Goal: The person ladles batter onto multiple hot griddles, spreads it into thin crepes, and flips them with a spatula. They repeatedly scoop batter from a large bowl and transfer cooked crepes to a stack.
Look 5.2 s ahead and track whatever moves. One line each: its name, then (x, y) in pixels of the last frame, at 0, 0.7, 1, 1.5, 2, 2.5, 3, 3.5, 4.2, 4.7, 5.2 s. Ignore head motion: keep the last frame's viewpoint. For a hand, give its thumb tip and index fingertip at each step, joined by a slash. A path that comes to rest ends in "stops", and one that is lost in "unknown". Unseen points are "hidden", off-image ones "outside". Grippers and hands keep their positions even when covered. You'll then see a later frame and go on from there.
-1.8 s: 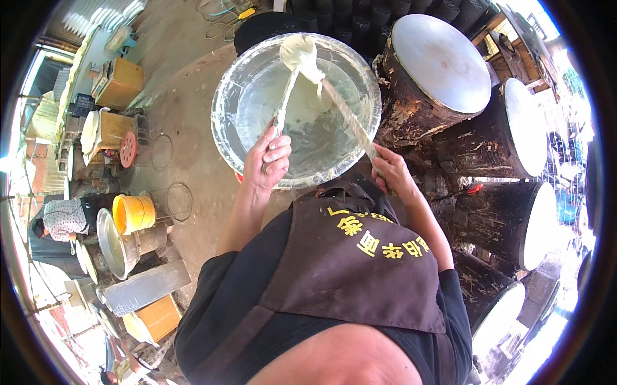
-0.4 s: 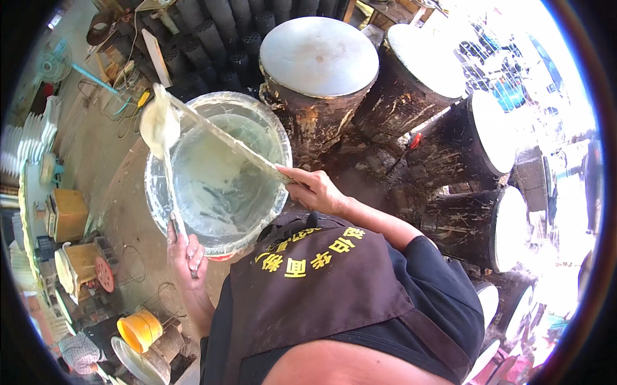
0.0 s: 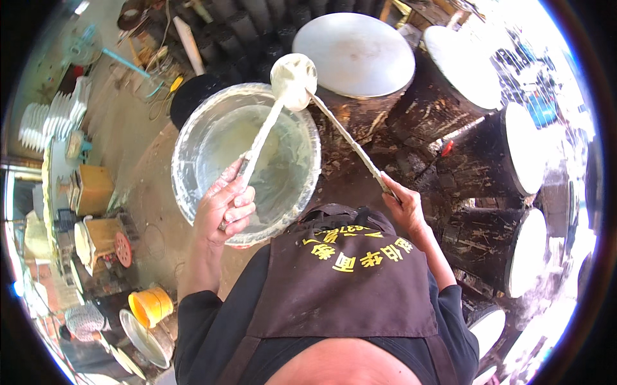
long-handled metal ladle: (270, 123) (497, 61) (485, 74) (491, 66) (481, 34) outside outside outside (255, 31) (272, 44) (272, 52)
long flat batter spatula: (349, 140) (509, 108) (500, 114) (491, 110) (496, 109) (475, 89) (469, 68) (456, 64) (478, 56) (459, 56) (451, 69)
left hand: (238, 178)/(247, 156) (485, 67)/(489, 68) (476, 86)/(476, 75) (473, 77)/(477, 64) (465, 50)/(464, 41) (288, 9)/outside (241, 29)/(245, 20) (267, 54)/(260, 42) (285, 100)/(274, 80) (292, 106)/(287, 87) (292, 116)/(288, 97)
right hand: (385, 196)/(383, 175) (506, 141)/(511, 127) (494, 145)/(499, 133) (484, 142)/(490, 130) (485, 133)/(492, 126) (472, 106)/(474, 99) (469, 95)/(470, 86) (469, 93)/(468, 80) (484, 81)/(480, 71) (476, 78)/(472, 69) (478, 84)/(473, 79)

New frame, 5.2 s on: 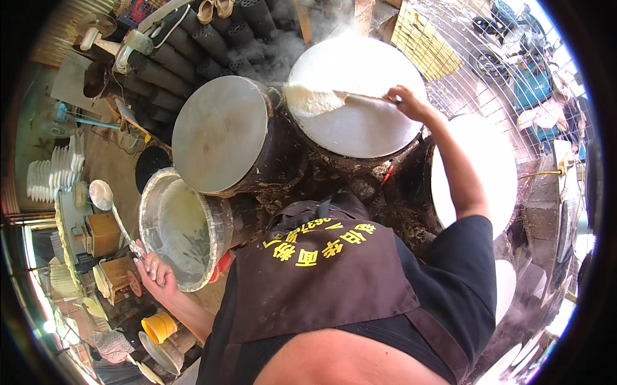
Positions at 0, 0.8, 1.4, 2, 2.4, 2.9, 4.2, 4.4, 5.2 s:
long-handled metal ladle: (119, 220) (129, 231) (112, 202) (118, 196) (118, 197) (137, 164) (302, 135) (317, 101) (237, 114)
long flat batter spatula: (349, 95) (379, 103) (345, 145) (365, 156) (350, 146) (386, 130) (370, 107) (412, 143) (383, 114)
left hand: (136, 260)/(138, 241) (144, 271)/(147, 250) (124, 247)/(130, 226) (125, 239)/(132, 219) (126, 246)/(134, 224) (135, 236)/(150, 209) (270, 159)/(290, 157) (306, 128)/(309, 121) (205, 158)/(233, 149)
right hand: (397, 103)/(387, 99) (400, 171)/(399, 150) (355, 207)/(358, 188) (370, 206)/(374, 193) (378, 191)/(379, 179) (399, 163)/(402, 148) (391, 150)/(388, 128) (402, 170)/(412, 150) (391, 158)/(388, 134)

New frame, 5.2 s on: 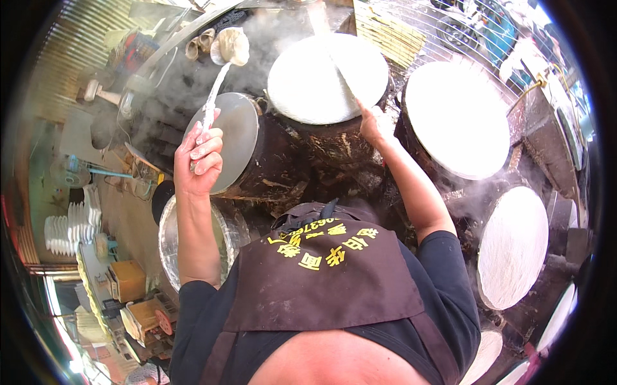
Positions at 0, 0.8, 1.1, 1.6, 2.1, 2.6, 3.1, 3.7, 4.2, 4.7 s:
long-handled metal ladle: (216, 89) (124, 147) (118, 221) (132, 256) (137, 263) (140, 265) (148, 270) (154, 266) (156, 262) (146, 265)
long flat batter spatula: (345, 85) (234, 123) (233, 116) (212, 127) (204, 142) (207, 148) (216, 130) (209, 155) (226, 153) (198, 182)
left hand: (197, 126)/(217, 115) (148, 177)/(136, 168) (138, 258)/(132, 248) (149, 289)/(149, 280) (152, 296)/(156, 282) (162, 298)/(163, 285) (169, 301)/(171, 287) (173, 299)/(177, 285) (175, 296)/(179, 281) (163, 300)/(167, 283)
right hand: (366, 119)/(356, 100) (255, 160)/(250, 141) (249, 149)/(246, 134) (236, 149)/(227, 141) (234, 146)/(222, 142) (244, 140)/(228, 139) (247, 114)/(236, 115) (239, 121)/(231, 128) (258, 116)/(251, 119) (236, 209)/(229, 194)

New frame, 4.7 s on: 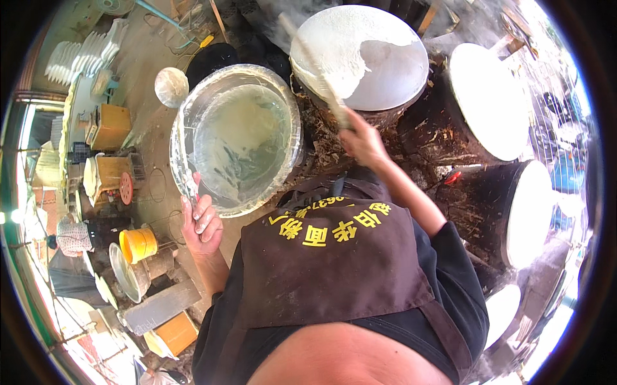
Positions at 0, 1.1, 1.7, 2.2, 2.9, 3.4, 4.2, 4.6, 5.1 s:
long-handled metal ladle: (180, 135) (201, 119) (222, 104) (241, 84) (286, 72) (281, 98) (320, 76) (350, 63) (257, 61)
long flat batter spatula: (317, 72) (388, 92) (401, 51) (387, 26) (418, 49) (382, 58) (415, 79) (380, 95) (390, 87)
left hand: (182, 199)/(198, 175) (184, 186)/(205, 165) (198, 185)/(222, 160) (210, 178)/(236, 152) (243, 162)/(269, 140) (242, 178)/(266, 158) (294, 112)/(304, 108) (343, 100)/(345, 93) (222, 125)/(253, 109)
right hand: (343, 134)/(343, 111) (410, 143)/(411, 126) (423, 93)/(420, 80) (413, 62)/(408, 51) (422, 97)/(417, 76) (403, 102)/(393, 79) (421, 136)/(423, 114) (365, 146)/(376, 127) (392, 144)/(397, 122)

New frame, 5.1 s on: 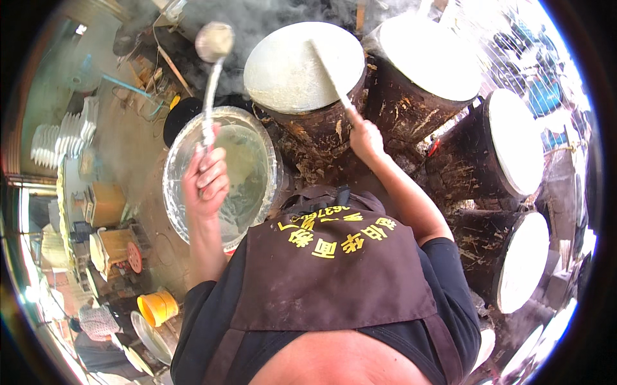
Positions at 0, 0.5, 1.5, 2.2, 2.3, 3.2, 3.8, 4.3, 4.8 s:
long-handled metal ladle: (211, 89) (213, 202) (229, 174) (185, 161) (166, 165) (190, 210) (161, 188) (230, 179) (328, 175)
long flat batter spatula: (334, 82) (284, 159) (254, 168) (238, 162) (228, 146) (216, 152) (221, 185) (275, 164) (358, 196)
left hand: (197, 147)/(218, 128) (219, 221)/(219, 223) (245, 185)/(242, 182) (195, 208)/(193, 193) (183, 219)/(176, 203) (187, 245)/(189, 234) (172, 232)/(169, 217) (210, 220)/(217, 205) (270, 178)/(287, 185)
right hand: (355, 130)/(351, 109) (316, 182)/(304, 163) (267, 190)/(266, 175) (283, 188)/(275, 172) (266, 175)/(258, 156) (261, 169)/(248, 156) (277, 208)/(264, 191) (326, 209)/(309, 189) (344, 252)/(355, 237)

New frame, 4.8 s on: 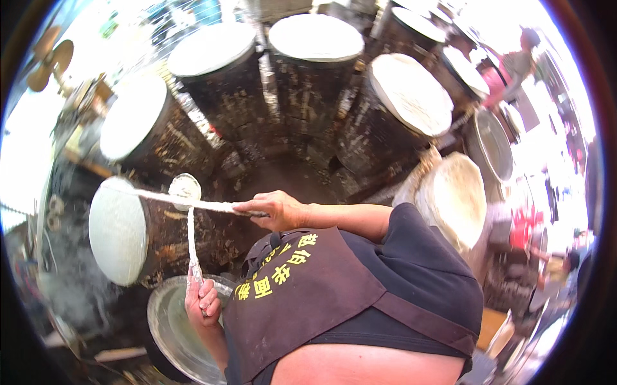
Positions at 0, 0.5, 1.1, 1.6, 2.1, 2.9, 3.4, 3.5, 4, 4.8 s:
long-handled metal ladle: (191, 229) (261, 163) (301, 91) (327, 60) (363, 57) (433, 88) (435, 92) (434, 85) (421, 50) (354, 14)
long flat batter spatula: (198, 203) (208, 216) (265, 132) (279, 82) (318, 64) (423, 68) (433, 133) (431, 134) (431, 130) (438, 117)
large round cooked crepe: (412, 93) (412, 93) (414, 95) (470, 101) (456, 212) (458, 204) stops
left hand: (188, 280)/(195, 267) (229, 199)/(245, 195) (261, 116)/(275, 114) (279, 66)/(293, 69) (316, 45)/(329, 57) (405, 76)/(413, 86) (410, 94)/(421, 88) (408, 82)/(419, 80) (389, 52)/(395, 53) (302, 26)/(319, 32)
right hand: (255, 221)/(234, 209) (279, 211)/(260, 192) (388, 91)/(387, 87) (506, 118)/(512, 117) (459, 253)/(463, 256) (420, 127)/(432, 112) (410, 164)/(425, 154) (408, 167)/(422, 158) (408, 148)/(423, 145) (422, 137)/(431, 132)

